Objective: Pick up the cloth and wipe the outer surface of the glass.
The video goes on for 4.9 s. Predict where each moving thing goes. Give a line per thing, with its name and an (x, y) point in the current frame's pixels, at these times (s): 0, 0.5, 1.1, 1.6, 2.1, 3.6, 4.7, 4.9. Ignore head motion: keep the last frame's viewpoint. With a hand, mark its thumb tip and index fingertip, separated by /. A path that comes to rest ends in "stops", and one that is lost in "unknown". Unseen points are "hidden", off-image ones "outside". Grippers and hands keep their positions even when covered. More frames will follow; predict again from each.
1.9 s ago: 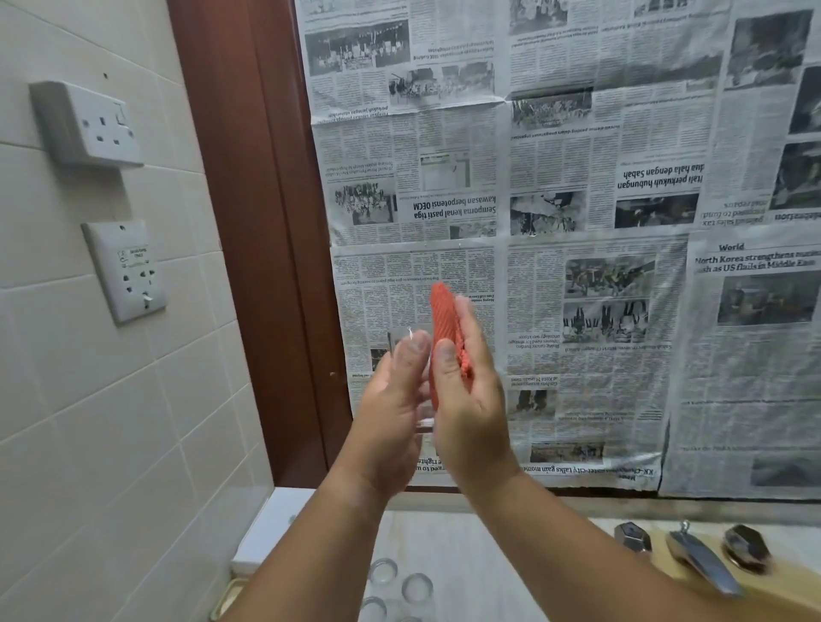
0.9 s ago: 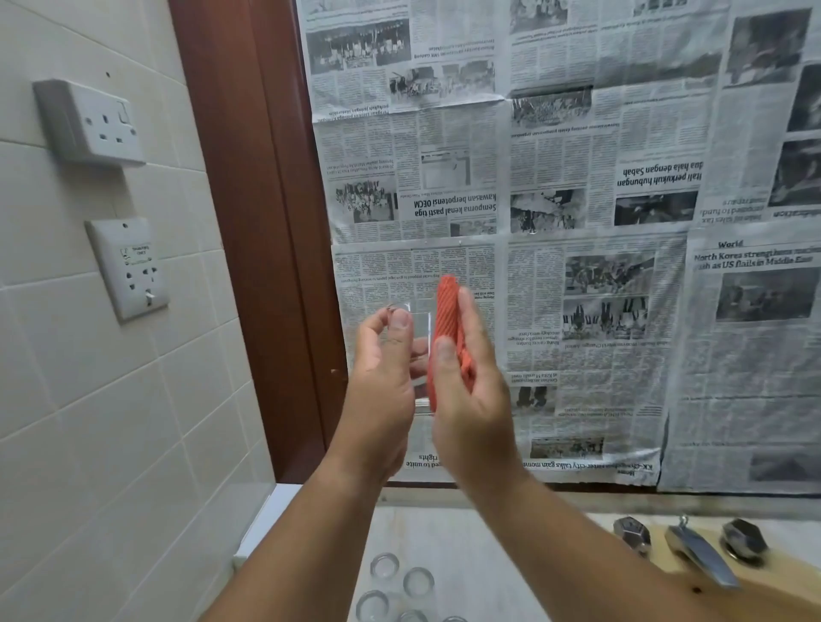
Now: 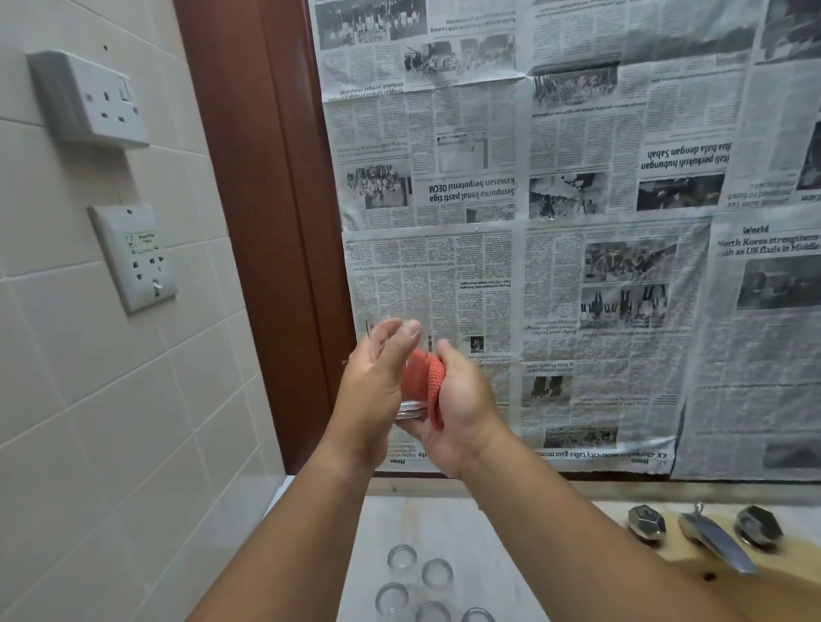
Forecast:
orange-red cloth: (426, 385) (391, 439) (352, 392) (351, 441) (411, 493) (413, 504) (405, 526) (424, 484)
clear drinking glass: (403, 372) (371, 402) (352, 426) (359, 421) (372, 493) stops
clear drinking glass: (391, 605) (391, 605) (391, 605) (391, 605) (391, 605) (391, 605) (391, 554) (402, 516)
left hand: (419, 322)/(411, 317) (378, 383)/(365, 364) (325, 378)/(373, 387) (347, 400)/(362, 414) (379, 492)/(364, 468) (404, 499)/(403, 489) (409, 567)/(405, 544) (429, 533)/(431, 501)
right hand: (439, 342)/(397, 353) (392, 418)/(366, 435) (346, 400)/(349, 375) (365, 461)/(342, 445) (406, 479)/(406, 479) (403, 499)/(414, 497) (409, 542)/(387, 503) (413, 489)/(404, 475)

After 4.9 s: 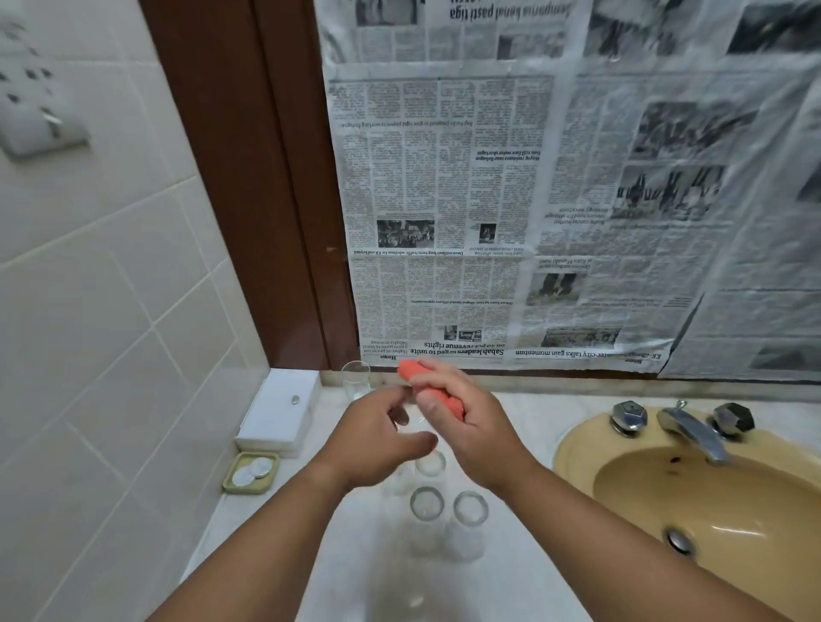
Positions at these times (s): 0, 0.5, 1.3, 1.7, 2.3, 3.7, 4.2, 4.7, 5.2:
orange-red cloth: (431, 389) (502, 284) (550, 229) (573, 214) (633, 147) (571, 200) (571, 142) (463, 182) (366, 223)
clear drinking glass: (403, 418) (463, 284) (503, 232) (522, 218) (568, 224) (513, 209) (510, 217) (416, 216) (336, 227)
left hand: (433, 436)/(435, 404) (483, 256)/(470, 273) (506, 168)/(510, 182) (530, 146)/(526, 186) (572, 174)/(586, 196) (533, 170)/(505, 170) (510, 182)/(523, 203) (414, 170)/(427, 182) (323, 197)/(344, 209)
right hand: (419, 394)/(408, 378) (497, 310)/(505, 251) (546, 255)/(561, 174) (585, 233)/(589, 158) (662, 165)/(660, 95) (583, 223)/(590, 142) (591, 157)/(592, 87) (470, 207)/(483, 135) (365, 240)/(385, 174)

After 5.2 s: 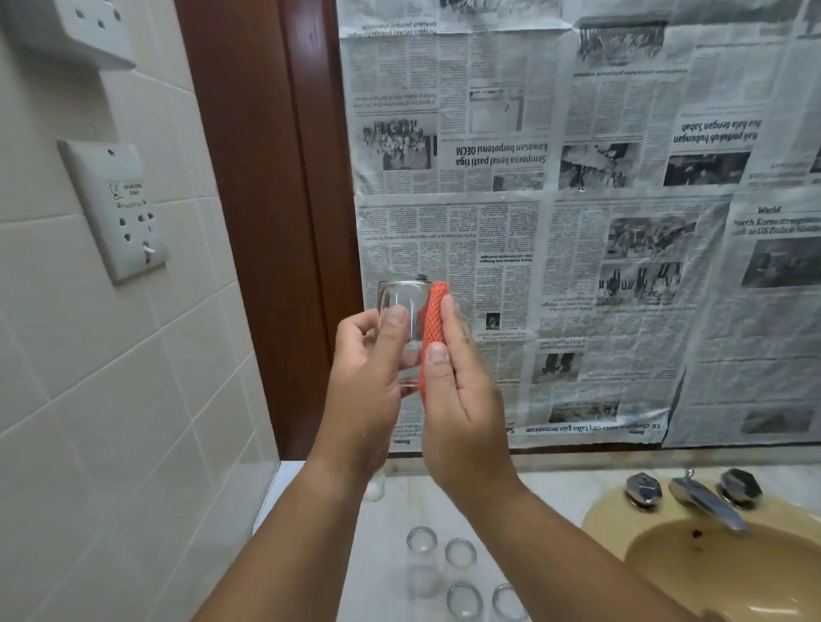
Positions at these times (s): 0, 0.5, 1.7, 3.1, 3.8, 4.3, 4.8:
orange-red cloth: (434, 327) (423, 302) (422, 295) (383, 397) (395, 363) (405, 371) (398, 374)
clear drinking glass: (404, 330) (392, 339) (403, 343) (373, 362) (364, 357) (400, 382) (389, 377)
left hand: (401, 308)/(405, 313) (377, 320)/(405, 322) (391, 313)/(411, 321) (373, 332)/(395, 350) (370, 330)/(398, 345) (371, 326)/(393, 368) (354, 336)/(374, 367)
right hand: (436, 341)/(446, 288) (426, 312)/(436, 267) (431, 297)/(418, 260) (398, 360)/(371, 375) (393, 367)/(401, 345) (383, 380)/(436, 360) (400, 372)/(414, 363)

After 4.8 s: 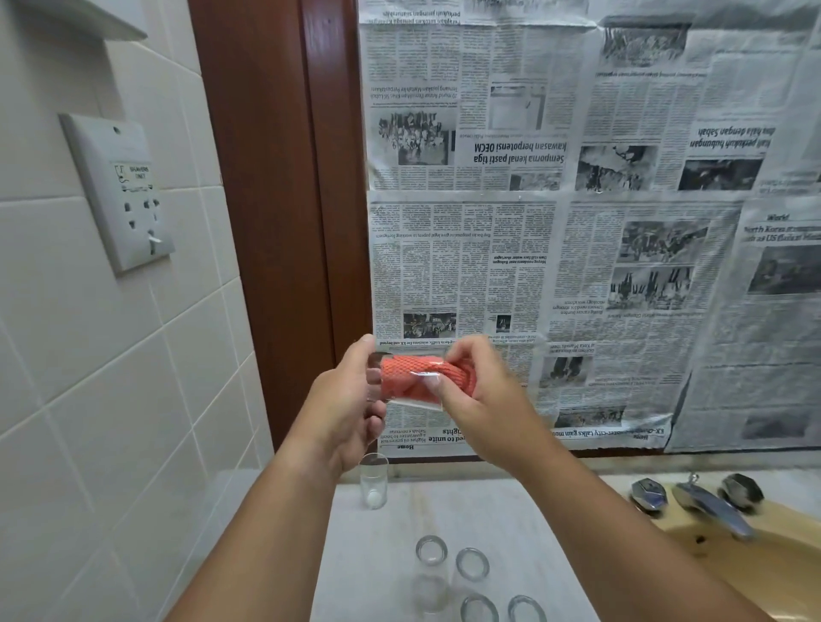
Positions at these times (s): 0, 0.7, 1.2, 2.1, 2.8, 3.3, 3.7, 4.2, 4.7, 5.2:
orange-red cloth: (423, 378) (434, 387) (435, 390) (446, 400) (485, 392) (538, 397) (577, 387) (614, 375) (638, 379) (639, 379)
clear drinking glass: (413, 381) (440, 388) (438, 397) (457, 400) (496, 393) (559, 395) (600, 386) (630, 380) (652, 378) (651, 372)
left hand: (375, 338)/(394, 371) (395, 323)/(428, 375) (399, 351)/(418, 389) (417, 340)/(419, 392) (456, 333)/(459, 388) (529, 330)/(509, 382) (567, 320)/(552, 374) (580, 311)/(589, 382) (608, 311)/(611, 371) (609, 302)/(605, 365)
right hand: (426, 376)/(441, 367) (416, 369)/(433, 383) (416, 398)/(447, 379) (429, 384)/(438, 399) (476, 380)/(478, 394) (531, 376)/(525, 397) (560, 365)/(557, 387) (599, 369)/(618, 383) (636, 364)/(634, 384) (651, 355)/(612, 385)

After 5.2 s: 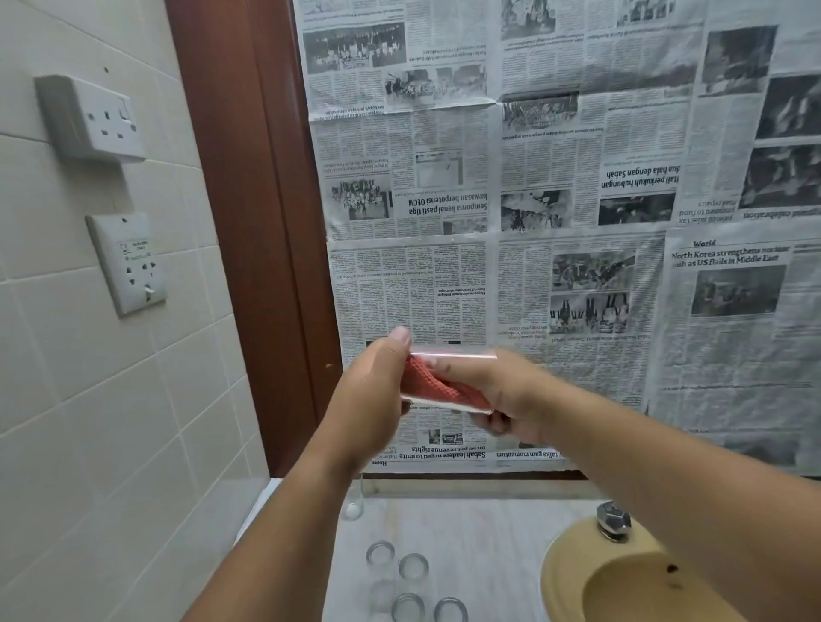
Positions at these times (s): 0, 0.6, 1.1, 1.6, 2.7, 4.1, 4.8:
orange-red cloth: (440, 383) (445, 386) (444, 380) (443, 378) (436, 377) (427, 394) (449, 347)
clear drinking glass: (448, 378) (450, 385) (449, 379) (451, 380) (438, 383) (431, 398) (421, 390)
left hand: (405, 327)/(420, 373) (404, 332)/(427, 382) (403, 326)/(425, 375) (406, 335)/(438, 380) (406, 336)/(429, 388) (395, 342)/(435, 388) (430, 386)/(413, 346)
right hand: (425, 363)/(439, 390) (426, 381)/(442, 387) (427, 373)/(446, 380) (434, 366)/(465, 372) (422, 373)/(460, 372) (418, 395)/(444, 392) (455, 339)/(451, 304)

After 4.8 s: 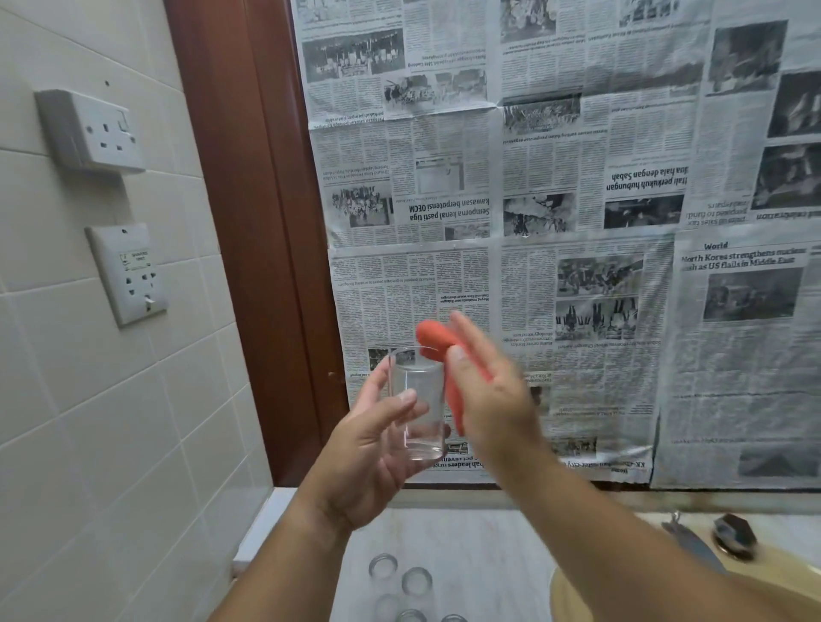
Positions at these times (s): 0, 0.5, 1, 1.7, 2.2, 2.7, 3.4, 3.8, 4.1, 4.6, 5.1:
orange-red cloth: (446, 358) (425, 326) (418, 348) (430, 342) (419, 356) (436, 335) (422, 345) (409, 375) (389, 428) (386, 466) (404, 525)
clear drinking glass: (418, 403) (409, 397) (393, 382) (400, 385) (388, 379) (400, 373) (387, 363) (388, 378) (365, 388) (347, 439) (377, 499)
left hand: (427, 399)/(410, 357) (398, 350)/(410, 338) (381, 321)/(413, 336) (373, 327)/(404, 341) (371, 318)/(383, 328) (389, 322)/(401, 332) (387, 318)/(383, 320) (423, 340)/(412, 336) (372, 341)/(374, 342) (364, 423)/(349, 415) (384, 511)/(379, 483)
right hand: (452, 350)/(449, 313) (437, 345)/(431, 306) (415, 379)/(422, 324) (437, 355)/(439, 310) (422, 380)/(433, 326) (436, 358)/(451, 304) (420, 370)/(435, 316) (427, 342)/(392, 343) (405, 376)/(368, 417) (396, 442)/(379, 461) (413, 503)/(404, 519)

